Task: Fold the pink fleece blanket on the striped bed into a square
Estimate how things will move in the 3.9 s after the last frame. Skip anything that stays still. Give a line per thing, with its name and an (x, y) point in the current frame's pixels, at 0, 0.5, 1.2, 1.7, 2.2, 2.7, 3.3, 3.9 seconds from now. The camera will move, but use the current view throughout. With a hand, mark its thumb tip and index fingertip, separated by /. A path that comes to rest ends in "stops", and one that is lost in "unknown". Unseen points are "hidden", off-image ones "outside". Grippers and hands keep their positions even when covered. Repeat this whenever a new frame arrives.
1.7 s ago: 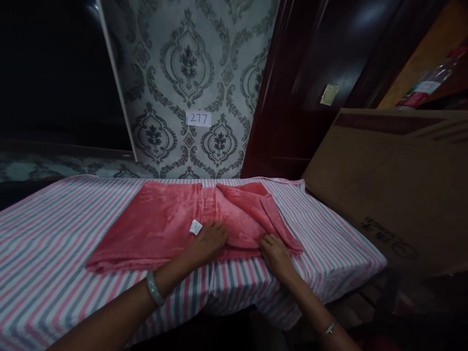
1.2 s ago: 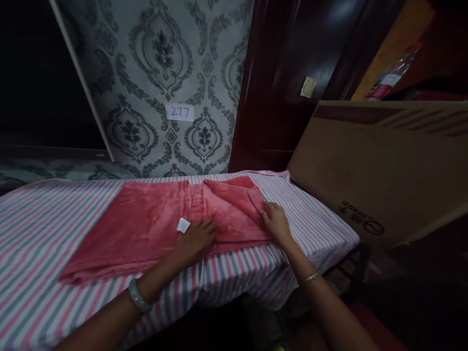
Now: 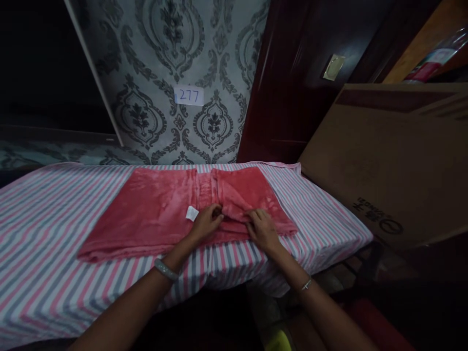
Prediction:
left hand: (222, 217)/(223, 211) (219, 217)/(223, 216) (215, 228)/(222, 222) (211, 223)/(219, 222) (214, 169)/(212, 166) (213, 171)/(212, 169) (229, 191)/(225, 180) (232, 183)/(224, 174)
right hand: (248, 222)/(243, 218) (266, 225)/(261, 221) (268, 227)/(268, 226) (226, 237)/(218, 220) (220, 240)/(216, 221) (221, 242)/(217, 220) (218, 245)/(215, 221) (244, 178)/(245, 170)

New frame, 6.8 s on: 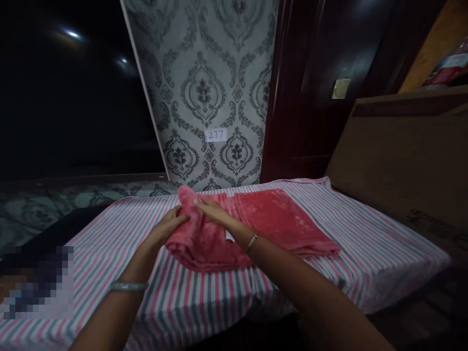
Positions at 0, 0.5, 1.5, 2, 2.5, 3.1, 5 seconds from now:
pink fleece blanket: (241, 228) (258, 223) (283, 216) (282, 211) (240, 234) (238, 234) (209, 237)
left hand: (194, 217)/(191, 209) (205, 211)/(204, 209) (257, 216)/(255, 219) (259, 209)/(250, 200) (186, 222)/(189, 219) (219, 269)/(213, 263) (172, 230)/(168, 225)

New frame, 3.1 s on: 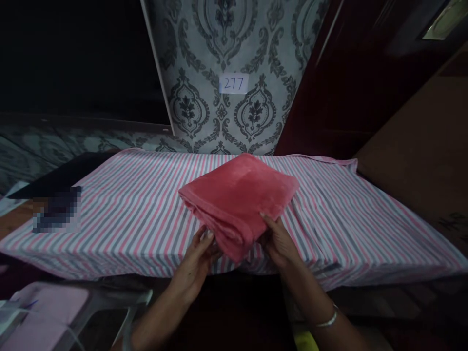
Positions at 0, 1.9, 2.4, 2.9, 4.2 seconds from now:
pink fleece blanket: (238, 201) (207, 199) (209, 202) stops
left hand: (212, 230)/(208, 222) (168, 185)/(166, 180) unknown
right hand: (258, 212)/(264, 202) (260, 204)/(261, 191) (251, 188)/(253, 194) (251, 186)/(252, 187) (224, 190)/(227, 178)

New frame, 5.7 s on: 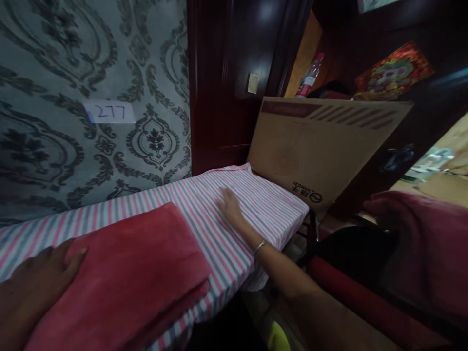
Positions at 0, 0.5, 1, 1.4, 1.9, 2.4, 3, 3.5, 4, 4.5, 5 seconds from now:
pink fleece blanket: (124, 278) (124, 278) (124, 278) (124, 278) (118, 294) (110, 306) stops
right hand: (218, 201)/(220, 189) (277, 207)/(277, 200) (232, 221)/(229, 208) (190, 291)/(173, 268) (200, 277)/(171, 268) (176, 264)/(170, 247) (118, 259)/(123, 237) (118, 257)/(124, 235) (99, 258)/(97, 240) (100, 265)/(97, 248) (46, 287)/(44, 262)

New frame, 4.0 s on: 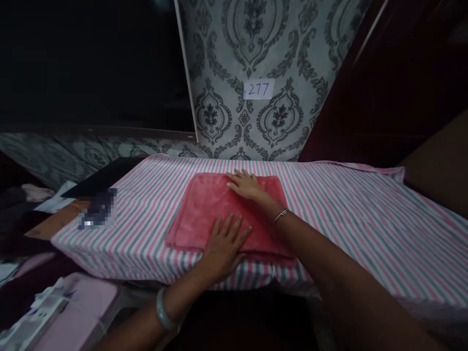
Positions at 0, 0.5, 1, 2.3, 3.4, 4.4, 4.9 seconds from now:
left hand: (245, 256)/(252, 229) (242, 256)/(249, 235) (220, 243)/(220, 221) (204, 231)/(208, 217) (278, 193)/(277, 180) (244, 188)/(248, 179) (244, 191)/(248, 182)
right hand: (228, 185)/(228, 175) (226, 191)/(225, 180) (208, 186)/(208, 174) (241, 212)/(238, 194) (253, 250)/(251, 225) (224, 243)/(217, 220) (231, 257)/(218, 235)

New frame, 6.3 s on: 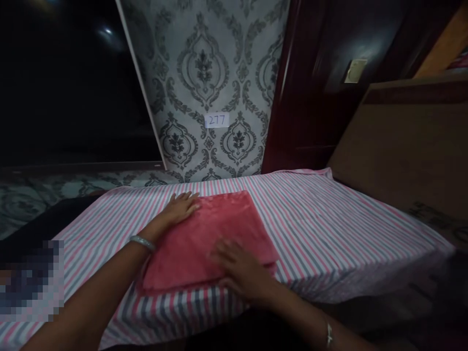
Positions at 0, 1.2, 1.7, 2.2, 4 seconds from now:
pink fleece blanket: (208, 238) (208, 238) (216, 239) (215, 238) (245, 235)
left hand: (202, 204)/(201, 194) (211, 223)/(211, 204) (168, 247)/(154, 238) (171, 243)/(171, 231) (212, 244)/(206, 234)
right hand: (215, 284)/(206, 257) (286, 246)/(278, 231) (263, 233)/(261, 227) unknown

